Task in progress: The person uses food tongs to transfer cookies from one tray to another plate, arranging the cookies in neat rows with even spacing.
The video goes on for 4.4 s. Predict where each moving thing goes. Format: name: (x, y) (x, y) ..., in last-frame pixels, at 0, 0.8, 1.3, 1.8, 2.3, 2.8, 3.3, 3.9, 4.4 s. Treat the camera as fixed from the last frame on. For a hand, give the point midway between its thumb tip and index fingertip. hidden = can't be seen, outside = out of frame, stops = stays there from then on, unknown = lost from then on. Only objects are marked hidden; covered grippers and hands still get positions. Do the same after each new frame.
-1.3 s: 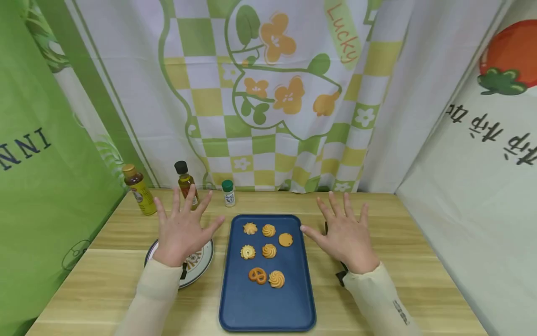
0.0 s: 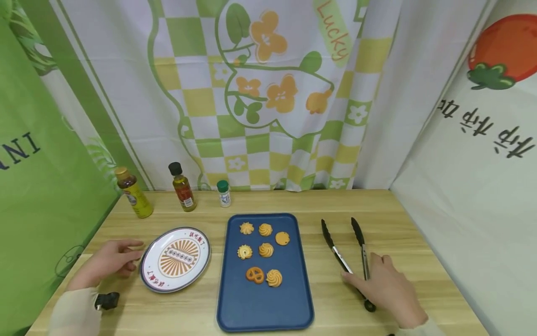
black-tipped metal tongs: (352, 260) (352, 260) (349, 258) (347, 255) (343, 249) (341, 247) (323, 240) (279, 238) (269, 239)
right hand: (360, 261) (356, 263) (355, 262) (353, 259) (351, 250) (352, 254) (332, 241) (292, 240) (282, 241)

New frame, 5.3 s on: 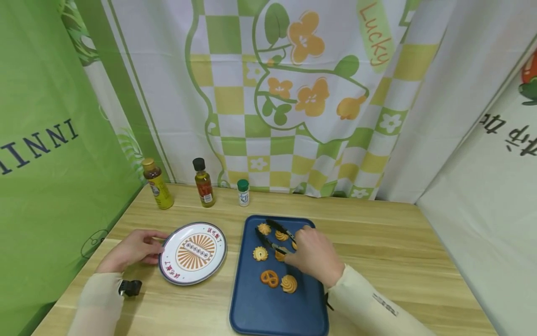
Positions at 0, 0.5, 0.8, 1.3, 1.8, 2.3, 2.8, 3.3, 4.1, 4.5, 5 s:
black-tipped metal tongs: (289, 245) (285, 243) (284, 241) (262, 240) (231, 245) (214, 247) (215, 246) (225, 245) (271, 246) (298, 248) (314, 253)
star-edged cookie: (264, 229) (261, 227) (257, 225) (234, 227) (202, 233) (187, 237) stops
right hand: (299, 254) (295, 251) (289, 248) (267, 244) (238, 248) (222, 251) (223, 250) (232, 249) (275, 247) (301, 250) (317, 253)

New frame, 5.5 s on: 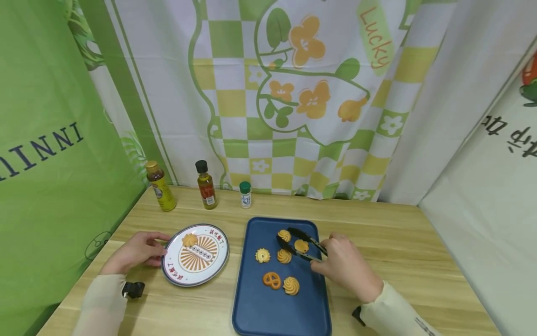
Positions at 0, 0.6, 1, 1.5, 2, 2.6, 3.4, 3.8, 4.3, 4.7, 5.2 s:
black-tipped metal tongs: (315, 253) (314, 252) (312, 251) (306, 249) (283, 245) (253, 247) (233, 251) (234, 251) (234, 249) (242, 250) (254, 251)
swirl cookie: (284, 235) (284, 234) (281, 232) (275, 230) (252, 229) (223, 232) (205, 239) stops
right hand: (320, 255) (318, 253) (317, 251) (310, 249) (288, 248) (259, 250) (242, 257) (242, 256) (242, 254) (248, 252) (259, 254)

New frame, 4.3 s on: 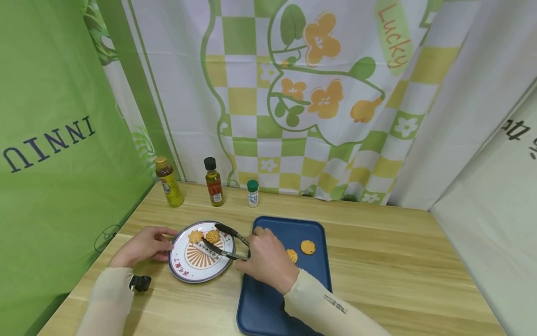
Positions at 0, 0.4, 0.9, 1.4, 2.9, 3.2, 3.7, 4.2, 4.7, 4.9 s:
black-tipped metal tongs: (241, 248) (248, 249) (261, 251) (281, 254) (297, 278) (297, 277) (297, 277) (293, 275) (278, 268) (264, 265)
pale ridged ring cookie: (268, 255) (268, 255) (268, 255) (268, 255) (268, 255) (267, 257) (266, 257) (262, 253) (247, 247) (232, 245)
right hand: (248, 253) (254, 251) (266, 254) (285, 256) (305, 283) (305, 283) (304, 282) (301, 279) (284, 270) (271, 269)

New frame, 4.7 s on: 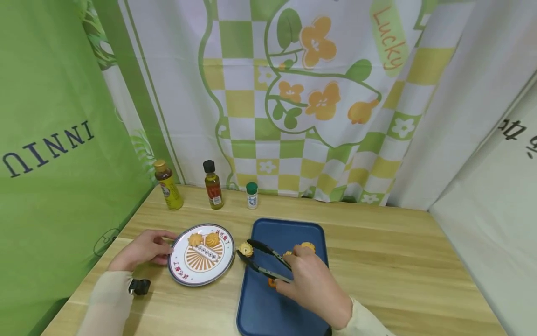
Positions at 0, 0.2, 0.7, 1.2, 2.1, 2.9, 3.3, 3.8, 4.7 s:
black-tipped metal tongs: (278, 270) (264, 267) (226, 260) (213, 260) (216, 261) (247, 263) (273, 264) (306, 269) (340, 275)
pale ridged ring cookie: (246, 249) (232, 248) (195, 248) (184, 250) stops
right hand: (283, 272) (270, 271) (235, 267) (223, 267) (225, 267) (256, 266) (279, 267) (310, 272) (343, 277)

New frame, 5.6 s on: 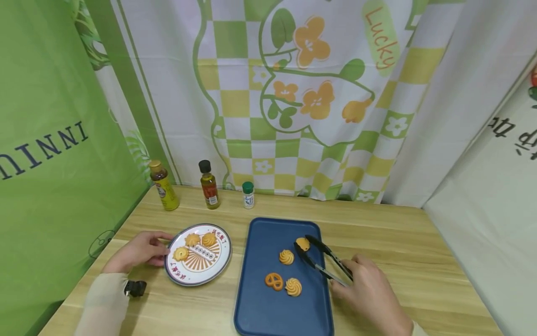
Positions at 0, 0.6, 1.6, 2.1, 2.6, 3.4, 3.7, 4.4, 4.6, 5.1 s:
black-tipped metal tongs: (336, 271) (313, 263) (262, 265) (232, 263) (227, 265) (232, 262) (243, 264) (271, 266) (283, 266) (312, 275)
flat round cookie: (302, 245) (280, 239) (229, 246) (201, 251) (196, 252) stops
right hand: (338, 270) (317, 265) (268, 267) (242, 268) (235, 268) (240, 266) (249, 267) (276, 267) (287, 268) (316, 276)

